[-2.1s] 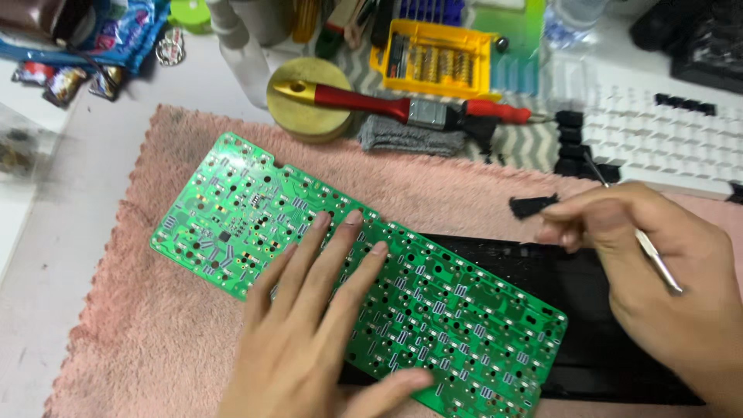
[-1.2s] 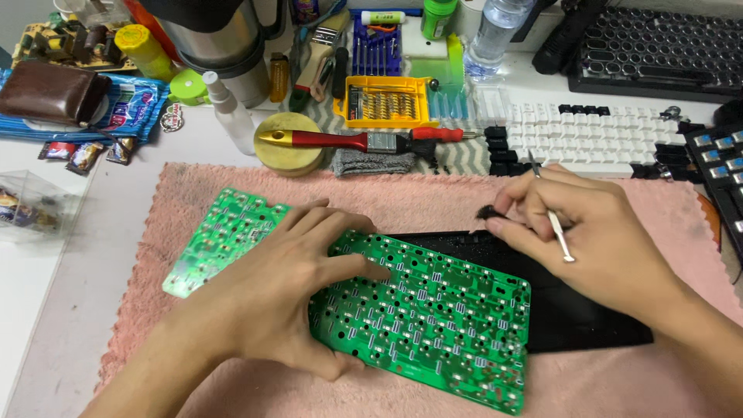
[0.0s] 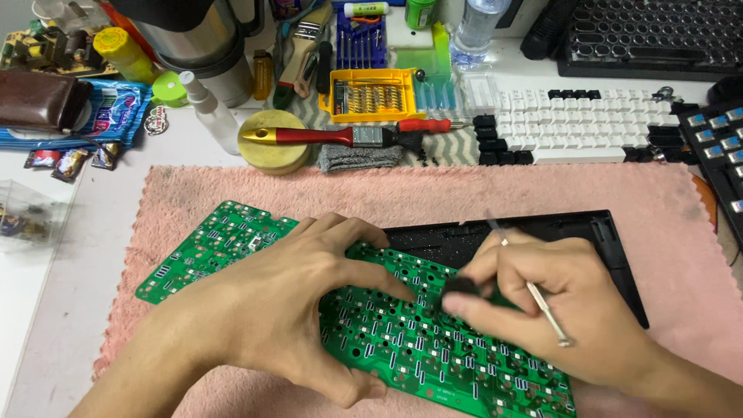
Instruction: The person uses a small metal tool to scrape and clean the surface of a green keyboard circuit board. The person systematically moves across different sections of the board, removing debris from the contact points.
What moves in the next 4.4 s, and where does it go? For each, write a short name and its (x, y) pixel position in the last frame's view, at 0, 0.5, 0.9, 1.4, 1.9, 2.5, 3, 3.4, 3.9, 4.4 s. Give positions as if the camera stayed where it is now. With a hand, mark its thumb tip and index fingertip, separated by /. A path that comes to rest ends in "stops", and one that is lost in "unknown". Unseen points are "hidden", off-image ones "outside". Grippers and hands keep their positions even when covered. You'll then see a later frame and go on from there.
green keyboard circuit board: (358, 311) (340, 292) (330, 283) (332, 274) (322, 273) (312, 261) stops
small silver precision screwdriver: (529, 282) (536, 216) (569, 209) (482, 276) (462, 298) (457, 305) (453, 310) (468, 319) (464, 315) (469, 318)
small black cloth scrap: (457, 290) (471, 211) (450, 190) stops
left hand: (362, 396)/(412, 307) (348, 387)/(406, 298) (343, 373)/(386, 285) (361, 354)/(373, 255) (409, 321)/(350, 223) stops
right hand: (450, 305)/(538, 313) (469, 225)/(532, 245) (534, 165)/(504, 208) (447, 286)/(453, 277) (424, 294)/(444, 300) (416, 301)/(435, 314) (412, 295)/(449, 316) (429, 305)/(430, 317) (429, 303)/(425, 305) (431, 306)/(428, 308)

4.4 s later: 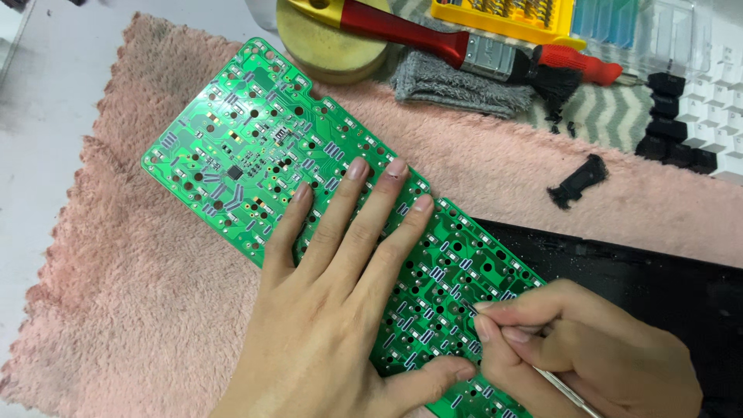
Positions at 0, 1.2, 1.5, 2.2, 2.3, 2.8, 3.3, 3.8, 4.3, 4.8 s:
green keyboard circuit board: (361, 242) (368, 245) (367, 247) (373, 249) (373, 251) (379, 253) (379, 253) (377, 253) (365, 255) (362, 254)
small silver precision screwdriver: (543, 372) (565, 396) (567, 398) (563, 402) (565, 403) (572, 406) (568, 406) (565, 405) (557, 400) (553, 404)
left hand: (477, 369)/(429, 199) (471, 342)/(438, 202) stops
right hand: (489, 331)/(485, 333) (500, 347)/(531, 380) (497, 349)/(536, 382) (498, 339)/(545, 381) (501, 340)/(549, 382) (505, 345)/(556, 385) (507, 348)/(554, 391) (513, 347)/(546, 389) (499, 353)/(509, 371) (501, 343)/(528, 388)

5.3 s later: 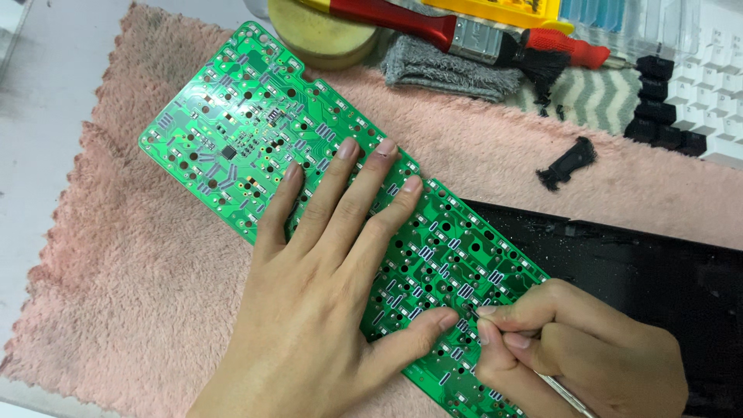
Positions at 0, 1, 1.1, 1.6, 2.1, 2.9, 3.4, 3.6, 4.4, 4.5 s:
green keyboard circuit board: (349, 228) (351, 230) (351, 230) (352, 226) (352, 224) (354, 222) (356, 221) (356, 221) (380, 258) (381, 252)
small silver precision screwdriver: (541, 373) (543, 364) (543, 363) (539, 368) (534, 368) (537, 365) (536, 368) (539, 368) (566, 364) (565, 362)
right hand: (492, 319)/(512, 368) (494, 327)/(492, 345) (498, 327)/(490, 333) (503, 326)/(498, 354) (485, 322)/(516, 366) (491, 323)/(535, 376) (487, 318)/(538, 372) (488, 318)/(543, 373) (491, 330)/(527, 349) (495, 330)/(528, 345)

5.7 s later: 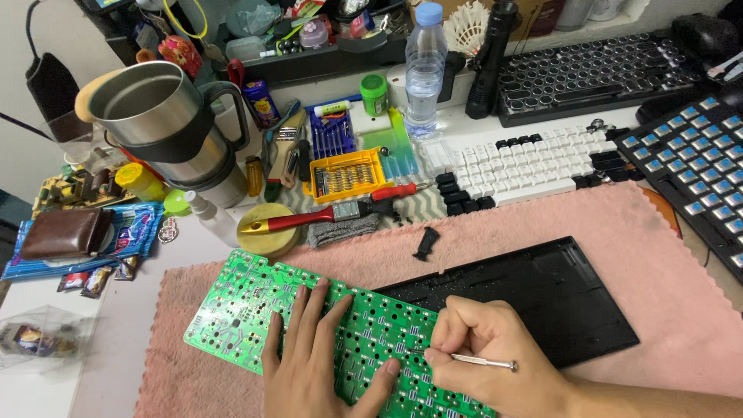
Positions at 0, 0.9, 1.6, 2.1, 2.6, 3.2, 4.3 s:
small silver precision screwdriver: (466, 359) (457, 355) (455, 387) (454, 394) (455, 396) (456, 402) (458, 402)
right hand: (426, 363)/(463, 355) (418, 356)/(426, 342) (415, 366)/(460, 379) (418, 370)/(453, 385) (417, 372)/(455, 389) (420, 374)/(454, 392) (421, 378)/(454, 392)

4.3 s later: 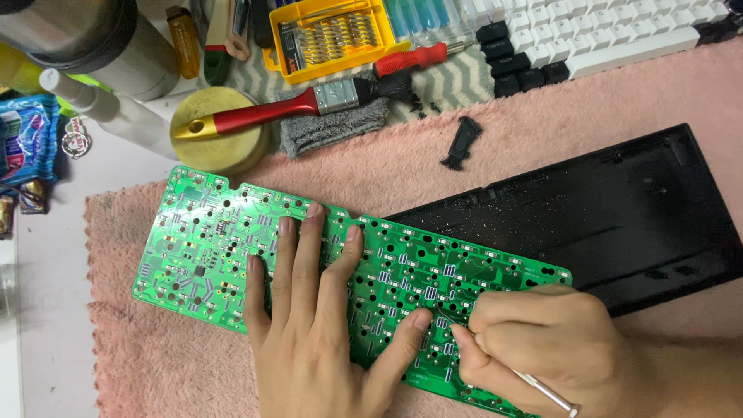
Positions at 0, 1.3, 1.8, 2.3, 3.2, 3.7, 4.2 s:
green keyboard circuit board: (346, 290) (344, 288) (345, 288) (345, 289) (334, 282) stops
small silver precision screwdriver: (510, 366) (514, 363) (513, 367) (510, 368) (521, 304) (520, 325) (521, 325)
right hand: (455, 331)/(504, 354) (462, 326)/(529, 355) (460, 328)/(517, 353) (457, 329)/(516, 359) (469, 317)/(460, 302) (465, 322)/(488, 329) (468, 323)/(505, 330)

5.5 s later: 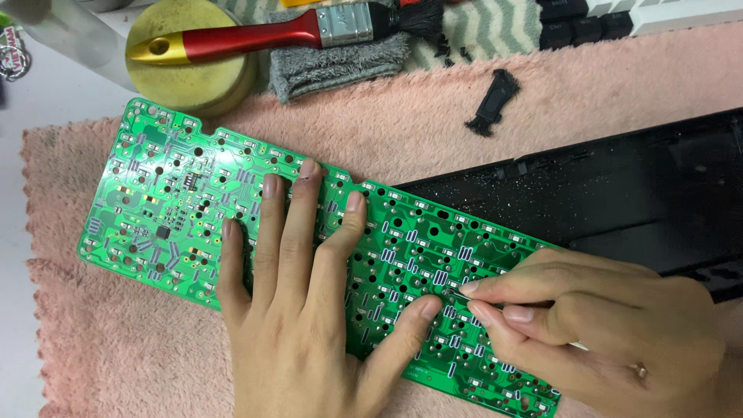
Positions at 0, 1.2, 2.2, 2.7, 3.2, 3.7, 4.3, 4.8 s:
right hand: (468, 315)/(543, 349) (472, 320)/(522, 338) (468, 329)/(532, 347) (466, 320)/(539, 347) (468, 329)/(514, 341) (471, 319)/(521, 346) (472, 312)/(546, 342) (461, 296)/(543, 352)

